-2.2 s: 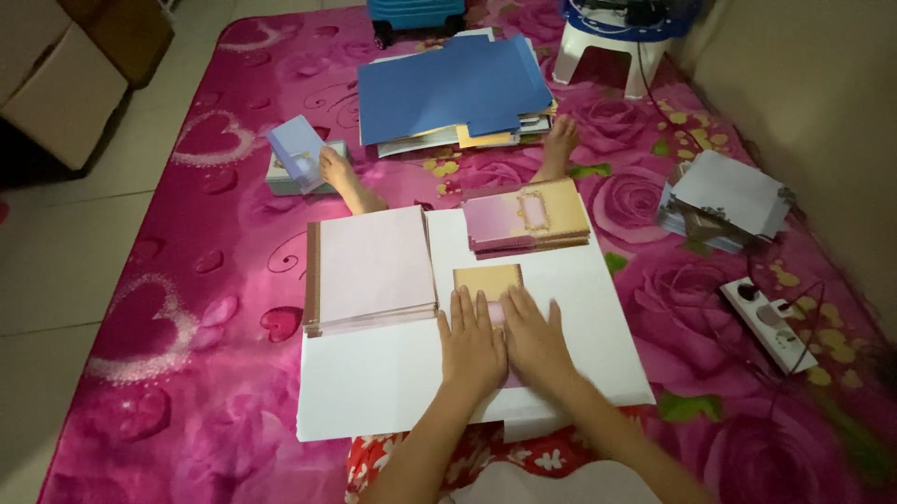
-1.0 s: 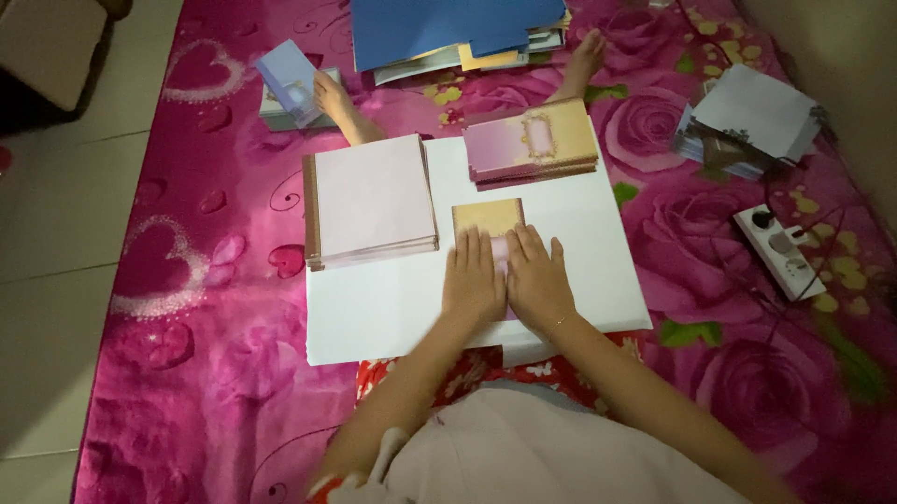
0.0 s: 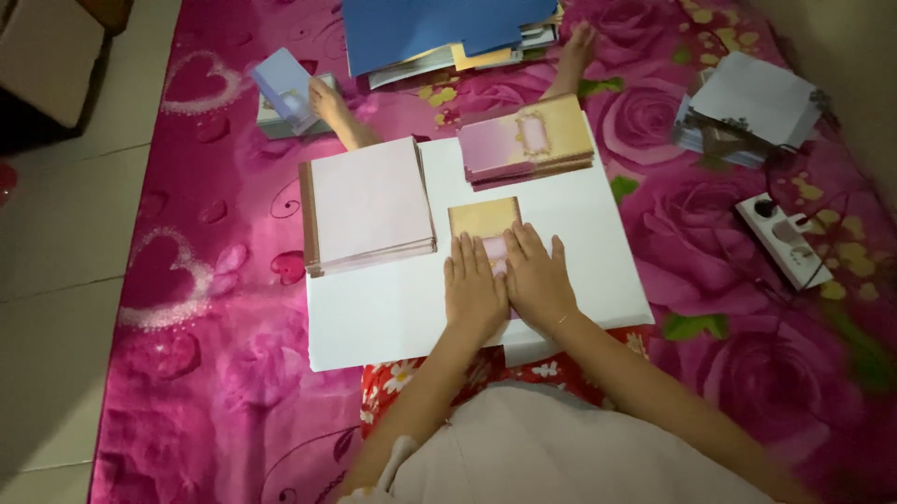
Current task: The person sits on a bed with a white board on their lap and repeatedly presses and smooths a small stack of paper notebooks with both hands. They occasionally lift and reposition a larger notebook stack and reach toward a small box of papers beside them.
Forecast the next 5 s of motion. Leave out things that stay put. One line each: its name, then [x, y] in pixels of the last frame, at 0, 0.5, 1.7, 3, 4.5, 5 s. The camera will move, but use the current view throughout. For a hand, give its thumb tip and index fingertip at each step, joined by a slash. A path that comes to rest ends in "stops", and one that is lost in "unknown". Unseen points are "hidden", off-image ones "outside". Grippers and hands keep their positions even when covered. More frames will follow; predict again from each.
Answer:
left hand: [503, 276]/[477, 242] [505, 299]/[484, 261] [502, 282]/[472, 251] [491, 246]/[465, 216] [504, 297]/[480, 260] [502, 292]/[478, 256]

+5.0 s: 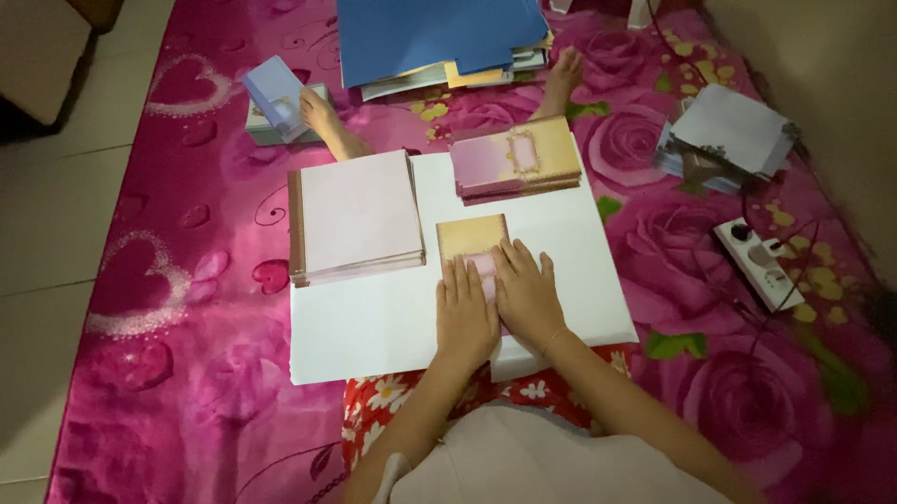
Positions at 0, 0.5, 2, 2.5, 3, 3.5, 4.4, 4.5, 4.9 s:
pink and gold invitation card: [478, 276] [477, 279] [515, 148] stops
pink and gold invitation card: [356, 213] [356, 213] [356, 213] [358, 204] [403, 243] [352, 209] [479, 265] stops
pink and gold invitation card: hidden hidden hidden hidden [380, 240] [341, 211] stops
left hand: [493, 302]/[470, 266] [493, 291]/[472, 258] [480, 169]/[454, 153] [402, 267]/[366, 231] [405, 298]/[422, 287] [351, 258]/[359, 255] [484, 283]/[465, 251] stops
right hand: [499, 275]/[495, 250] [497, 277]/[495, 253] [555, 163]/[566, 152] [497, 225]/[486, 225] [475, 250]/[481, 233] [411, 236]/[423, 211] [515, 303]/[505, 271] [508, 289]/[500, 250] [489, 298]/[492, 265]

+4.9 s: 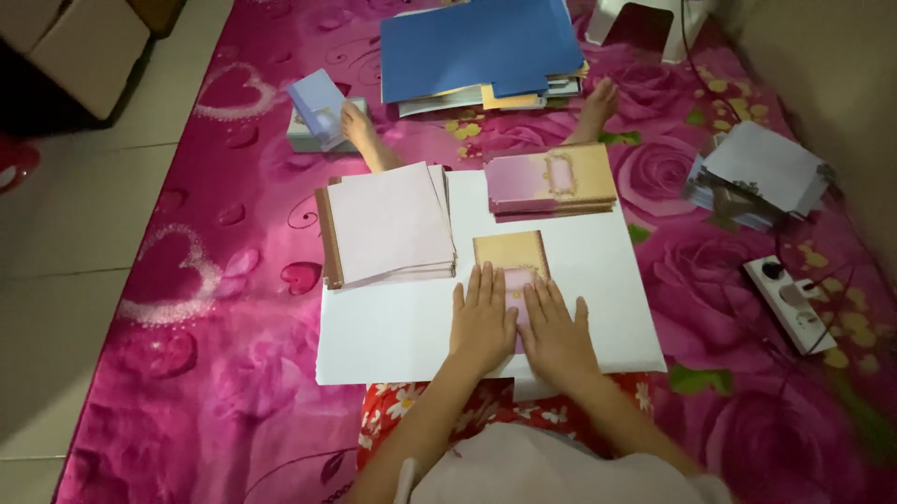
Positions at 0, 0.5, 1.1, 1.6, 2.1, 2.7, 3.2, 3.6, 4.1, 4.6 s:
right hand: [521, 323]/[525, 289] [515, 281]/[520, 253] [515, 280]/[519, 251] [513, 263]/[518, 236] [515, 269]/[521, 242] [514, 271]/[520, 244] [522, 299]/[527, 270] [519, 322]/[524, 289] [521, 296]/[525, 267] [520, 277]/[526, 249]

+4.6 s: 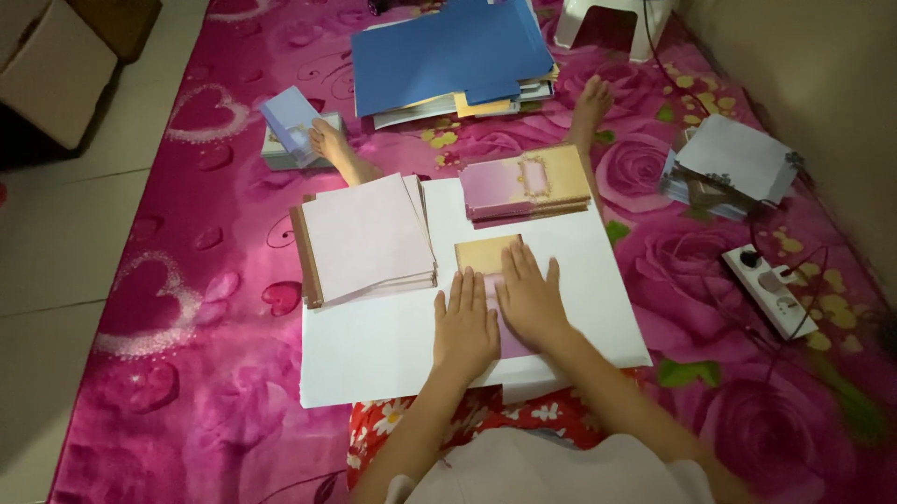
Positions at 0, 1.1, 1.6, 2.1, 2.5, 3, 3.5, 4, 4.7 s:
left hand: [493, 310]/[479, 278] [495, 312]/[481, 279] [509, 272]/[487, 241] [500, 270]/[480, 239] [499, 281]/[478, 249] [503, 305]/[482, 270] [508, 320]/[493, 284] stops
right hand: [500, 281]/[505, 253] [500, 273]/[505, 244] [518, 301]/[517, 272] [517, 302]/[515, 272] stops

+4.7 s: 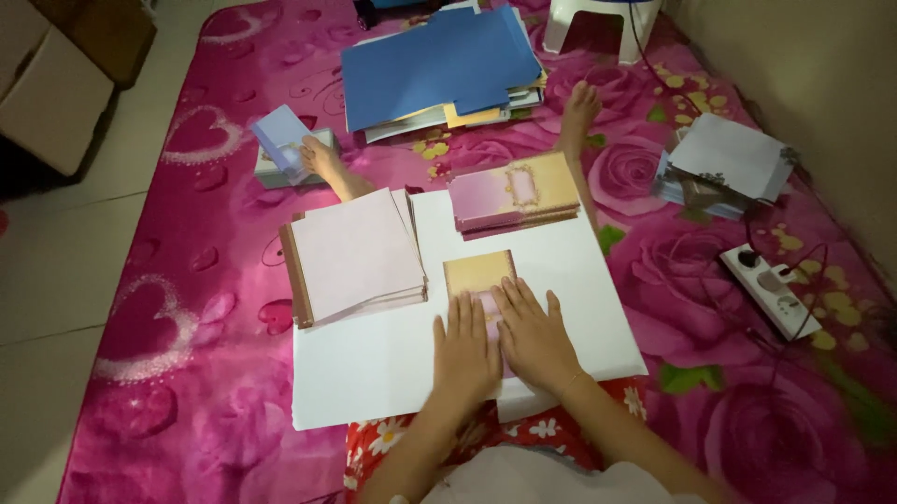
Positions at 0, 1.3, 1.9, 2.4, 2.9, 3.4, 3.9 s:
left hand: [496, 339]/[477, 303] [484, 298]/[464, 264] [484, 298]/[460, 266] [492, 320]/[468, 285] [498, 342]/[477, 306] stops

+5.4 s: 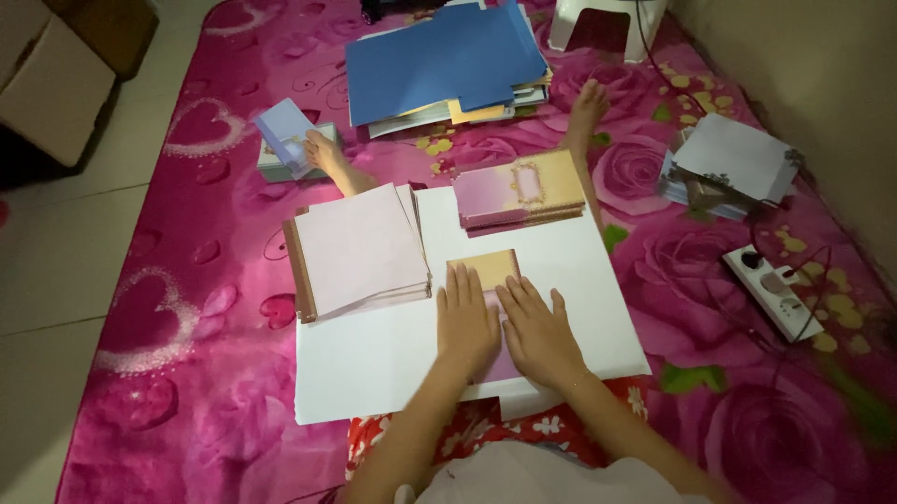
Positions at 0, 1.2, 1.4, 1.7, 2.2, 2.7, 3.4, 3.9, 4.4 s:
pink and gold invitation card: [489, 315] [503, 259] [517, 186] [514, 177] [515, 183] [510, 190] stops
pink and gold invitation card: [357, 249] [357, 249] [357, 249] [357, 249] [359, 245] [429, 314] [495, 328] stops
left hand: [495, 306]/[473, 273] [473, 292]/[454, 273] [481, 204]/[450, 180] [490, 197]/[450, 178] [416, 293]/[373, 263] [438, 368]/[451, 351] [482, 337]/[470, 303] stops
right hand: [507, 318]/[500, 290] [546, 272]/[564, 216] [570, 205]/[582, 172] [558, 193]/[574, 167] [573, 192]/[579, 179] [492, 323]/[494, 287] [552, 368]/[558, 321] [491, 294]/[498, 263] [491, 296]/[492, 266]

